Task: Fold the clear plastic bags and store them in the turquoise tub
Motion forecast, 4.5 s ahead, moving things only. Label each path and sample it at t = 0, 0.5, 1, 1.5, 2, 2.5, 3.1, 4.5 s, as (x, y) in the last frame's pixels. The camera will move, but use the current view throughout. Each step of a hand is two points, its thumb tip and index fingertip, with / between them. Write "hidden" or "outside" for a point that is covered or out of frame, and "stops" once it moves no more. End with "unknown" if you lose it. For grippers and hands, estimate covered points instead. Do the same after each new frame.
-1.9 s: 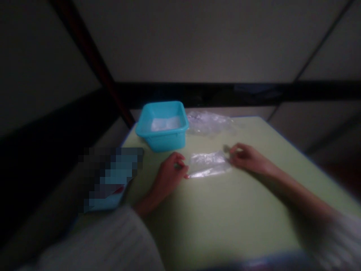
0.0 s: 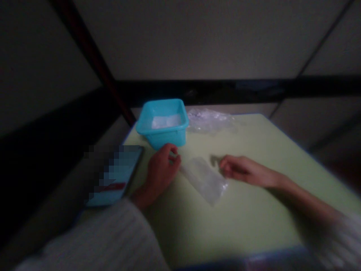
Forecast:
small folded clear plastic bag: (205, 179) (203, 173) stops
left hand: (178, 157)/(178, 154) (220, 227)/(226, 187) (221, 227)/(225, 188) (222, 229)/(228, 190) (222, 230)/(227, 190) (225, 235)/(229, 190) (207, 199)/(216, 178) (189, 176)/(190, 154)
right hand: (227, 175)/(224, 173) (226, 180)/(233, 178) (225, 178)/(235, 178) (224, 179)/(234, 179) (225, 179)/(234, 179) (226, 179)/(235, 178) (227, 234)/(199, 198) (228, 176)/(229, 181)

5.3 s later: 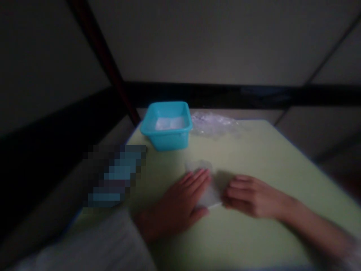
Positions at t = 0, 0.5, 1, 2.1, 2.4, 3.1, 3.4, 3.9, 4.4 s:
small folded clear plastic bag: (207, 187) (207, 185) (206, 184) (207, 173) (204, 171) (200, 172) stops
left hand: (206, 213)/(213, 181) (206, 215)/(212, 182) (207, 222)/(205, 199) (195, 181)/(194, 190) (194, 176)/(193, 183) (194, 175)/(193, 176) (187, 169)/(187, 165) (206, 187)/(205, 168) (206, 188)/(205, 167)
right hand: (225, 205)/(229, 208) (225, 205)/(229, 210) (225, 203)/(223, 207) (217, 176)/(225, 184) (215, 168)/(217, 161) (204, 198)/(201, 167) stops

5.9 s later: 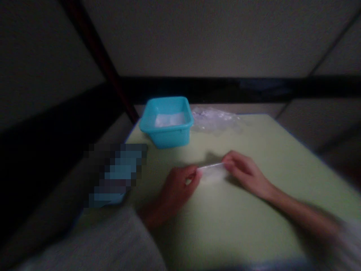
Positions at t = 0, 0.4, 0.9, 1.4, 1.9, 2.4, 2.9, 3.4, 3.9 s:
small folded clear plastic bag: (212, 171) (213, 174) (215, 169) (213, 172) (213, 171) (214, 169) (215, 168) (215, 166) (203, 147)
left hand: (200, 173)/(200, 181) (203, 172)/(202, 179) (202, 174)/(198, 154) (203, 174)/(207, 166) (204, 177)/(206, 162) (205, 177)/(204, 157) (205, 180)/(202, 154) (202, 174)/(200, 149) (175, 143)/(177, 128)
right hand: (225, 165)/(225, 170) (219, 174)/(213, 163) (218, 168)/(214, 161) (217, 172)/(211, 165) (219, 176)/(211, 164) (219, 175)/(212, 159) (220, 180)/(212, 158) (220, 174)/(215, 155) (210, 156)/(205, 141)

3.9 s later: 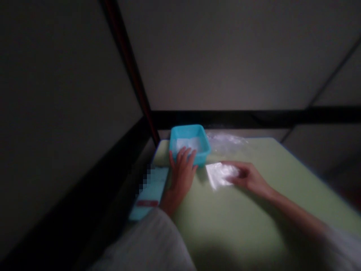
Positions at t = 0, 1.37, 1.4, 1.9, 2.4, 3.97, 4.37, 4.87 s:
small folded clear plastic bag: (222, 175) (241, 184) (241, 185) (241, 187) (241, 185) (238, 185) (226, 171) (193, 150)
turquoise plastic tub: (189, 146) (244, 190) (245, 191) (246, 194) (247, 194) (244, 190) (228, 172) (190, 151)
left hand: (193, 165)/(196, 152) (232, 228)/(236, 228) (232, 228)/(236, 228) (236, 231)/(239, 230) (236, 231)/(239, 231) (234, 230)/(240, 228) (222, 204)/(226, 203) (195, 165)/(193, 161)
right hand: (226, 180)/(220, 165) (238, 182)/(234, 186) (238, 182)/(234, 187) (235, 186)/(227, 190) (234, 197)/(227, 205) (248, 209)/(237, 209) (248, 182)/(237, 181) (238, 167)/(233, 160)

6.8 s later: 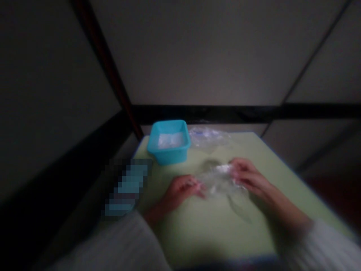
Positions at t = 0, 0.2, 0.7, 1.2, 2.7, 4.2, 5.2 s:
large crinkled clear plastic bag: (219, 183) (212, 195) (211, 198) (212, 198) (220, 203) (219, 199) (218, 195)
left hand: (200, 186)/(200, 191) (198, 185)/(197, 185) (190, 180)/(186, 169) (195, 190)/(201, 187) (206, 222)/(214, 194) (197, 192)/(195, 172) (198, 198)/(200, 186)
right hand: (229, 177)/(228, 173) (226, 174)/(223, 165) (221, 172)/(225, 156) (222, 171)/(220, 170) (213, 196)/(204, 176) (214, 176)/(215, 158) (209, 179)/(207, 165)

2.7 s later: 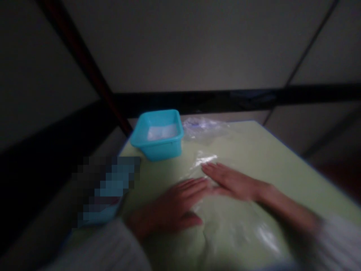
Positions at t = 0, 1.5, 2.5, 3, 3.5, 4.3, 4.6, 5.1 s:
large crinkled clear plastic bag: (221, 202) (221, 196) (218, 192) stops
left hand: (205, 225)/(214, 191) (194, 189)/(191, 167) (195, 196)/(197, 182) (190, 207)/(187, 175) (194, 186)/(196, 170) (200, 193)/(195, 172) (200, 193)/(195, 172) (195, 191)/(200, 172)
right hand: (212, 193)/(202, 170) (213, 170)/(214, 151) (207, 174)/(205, 158) unknown

